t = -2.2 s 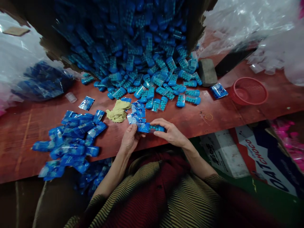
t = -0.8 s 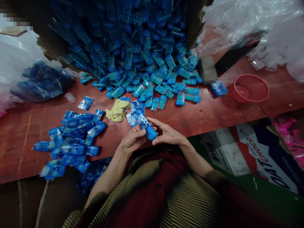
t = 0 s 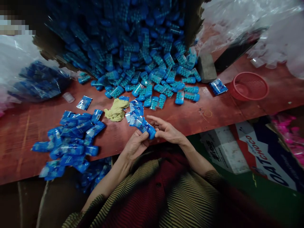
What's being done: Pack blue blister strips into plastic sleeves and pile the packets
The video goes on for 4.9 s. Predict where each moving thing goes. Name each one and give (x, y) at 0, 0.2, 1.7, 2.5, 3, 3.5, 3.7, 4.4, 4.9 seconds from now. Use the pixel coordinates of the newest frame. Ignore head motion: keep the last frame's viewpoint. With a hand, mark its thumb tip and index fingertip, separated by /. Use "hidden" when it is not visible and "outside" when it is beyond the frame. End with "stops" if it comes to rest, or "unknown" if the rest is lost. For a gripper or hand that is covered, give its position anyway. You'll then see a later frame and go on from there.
left hand: (150, 132)/(153, 128) (151, 132)/(153, 128) (97, 124)/(101, 118) (120, 116)/(109, 108) (128, 125)/(123, 121) (135, 123)/(135, 124) (135, 123)/(135, 123) (132, 122)/(132, 124) (135, 119)/(132, 119)
right hand: (153, 135)/(145, 117) (153, 132)/(147, 116) (141, 128)/(137, 120) (143, 117)/(144, 118) (140, 119)/(141, 120) (135, 121)/(137, 123) (135, 117)/(138, 122) (142, 114)/(139, 109) (143, 117)/(137, 111)

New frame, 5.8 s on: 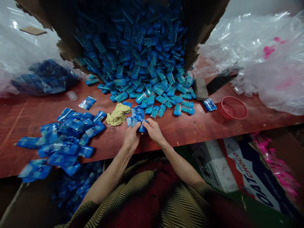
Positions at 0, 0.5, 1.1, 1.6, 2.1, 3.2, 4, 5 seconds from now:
blue blister strip: (161, 111) (161, 111) (161, 110) (161, 120) (162, 119) (159, 120) (154, 132) (150, 134)
left hand: (142, 122)/(139, 122) (143, 121)/(141, 122) (136, 125)/(137, 129) (137, 128)/(137, 132) (138, 127)/(140, 130) (137, 128)/(137, 133) stops
right hand: (143, 122)/(144, 126) (145, 119)/(148, 127) (155, 113)/(151, 109) (160, 120)/(159, 115) (145, 130)/(141, 121) (160, 123)/(158, 116) (153, 135)/(149, 129) (149, 136)/(147, 130)

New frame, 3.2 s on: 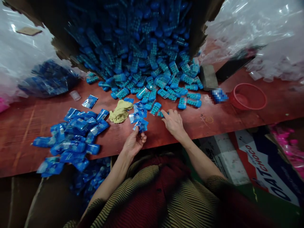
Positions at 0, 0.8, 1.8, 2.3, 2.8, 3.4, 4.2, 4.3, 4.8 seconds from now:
blue blister strip: (162, 115) (157, 129) (152, 131) (148, 128) (149, 126) (148, 130) (148, 129) (148, 129) (103, 114)
blue plastic sleeve: (142, 127) (144, 128) (144, 129) (144, 128) (147, 125) (146, 127) (146, 126) (146, 127) (102, 113)
left hand: (139, 125)/(140, 130) (139, 126)/(140, 130) (139, 126)/(140, 129) (140, 123)/(140, 125) (144, 123)/(143, 122) (146, 127)/(147, 122) (147, 127)/(148, 123) (148, 128)/(149, 124) (83, 125)/(98, 118)
right hand: (163, 118)/(161, 110) (156, 132)/(151, 126) (151, 133)/(149, 127) (153, 131)/(149, 126) unknown

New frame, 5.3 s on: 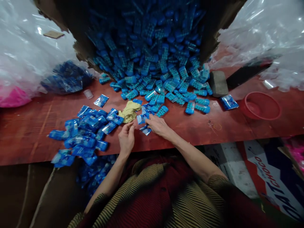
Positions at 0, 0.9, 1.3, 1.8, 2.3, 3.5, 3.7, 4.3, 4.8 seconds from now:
blue blister strip: (162, 111) (162, 111) (162, 111) (162, 111) (162, 111) (162, 111) (162, 111) (162, 121) (160, 126)
blue plastic sleeve: (146, 130) (144, 122) (148, 125) (153, 124) (149, 124) (148, 127) (147, 126) (146, 124) (148, 126)
left hand: (134, 124)/(133, 121) (146, 123)/(144, 122) (143, 122)/(141, 120) (133, 108)/(127, 103) (150, 123)/(148, 124) (146, 121)/(146, 125) (145, 123)/(145, 128) (142, 123)/(144, 126) (144, 121)/(145, 126)
right hand: (148, 125)/(146, 124) (147, 123)/(147, 120) (147, 124)/(149, 125) (153, 120)/(155, 123) (151, 122)/(152, 124) (157, 116)/(152, 118) (164, 112)/(159, 110) (160, 125)/(156, 119) (158, 128)/(154, 121)

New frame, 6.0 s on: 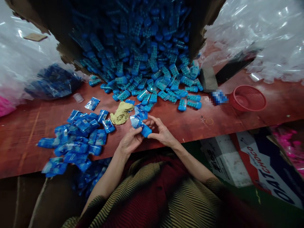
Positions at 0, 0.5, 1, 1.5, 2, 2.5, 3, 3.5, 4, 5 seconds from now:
blue blister strip: (145, 130) (147, 132) (147, 132) (145, 131) (94, 136) (97, 138) stops
blue plastic sleeve: (143, 127) (144, 129) (145, 130) (142, 129) (95, 134) (96, 137) stops
yellow cloth: (121, 113) (121, 113) (121, 113) (121, 113) (121, 113) (124, 109) (118, 108) (116, 107) (121, 106) (118, 112)
bunch of blue plastic sleeves: (139, 113) (139, 113) (139, 113) (139, 113) (139, 113) (139, 113) (137, 112) stops
left hand: (144, 127)/(145, 121) (147, 130)/(148, 124) (146, 129)/(148, 129) (145, 129)/(147, 127) (97, 128)/(107, 125) (124, 115)/(123, 109) (113, 113)/(113, 110) (112, 112)/(114, 112) (118, 111)/(118, 107) (135, 128)/(134, 121)
right hand: (146, 136)/(147, 116) (148, 142)/(143, 118) (146, 141)/(143, 121) (145, 139)/(141, 121) (144, 127)/(141, 120) (140, 124)/(137, 123) (127, 106)/(123, 105) (129, 107)/(126, 104) (134, 107)/(131, 101) (137, 118)/(134, 112)

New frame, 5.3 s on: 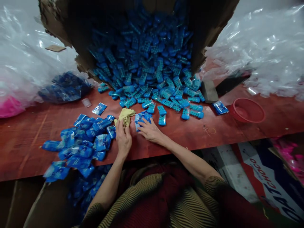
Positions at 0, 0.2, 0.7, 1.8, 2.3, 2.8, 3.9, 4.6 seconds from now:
blue plastic sleeve: (140, 125) (140, 126) (140, 127) (140, 127) (140, 126) (142, 133) (138, 133) (145, 132)
left hand: (127, 127)/(123, 119) (118, 122)/(115, 115) (125, 123)/(121, 118) (135, 134)/(135, 130) (139, 125)/(137, 125) (142, 130)/(140, 129) (139, 132)/(137, 133) (145, 129)/(143, 127)
right hand: (136, 132)/(133, 126) (123, 124)/(120, 115) (142, 122)/(141, 118) (143, 119)/(143, 118) (143, 125)/(140, 122) (143, 130)/(144, 129) (149, 123)/(148, 118) (147, 127)/(149, 132)

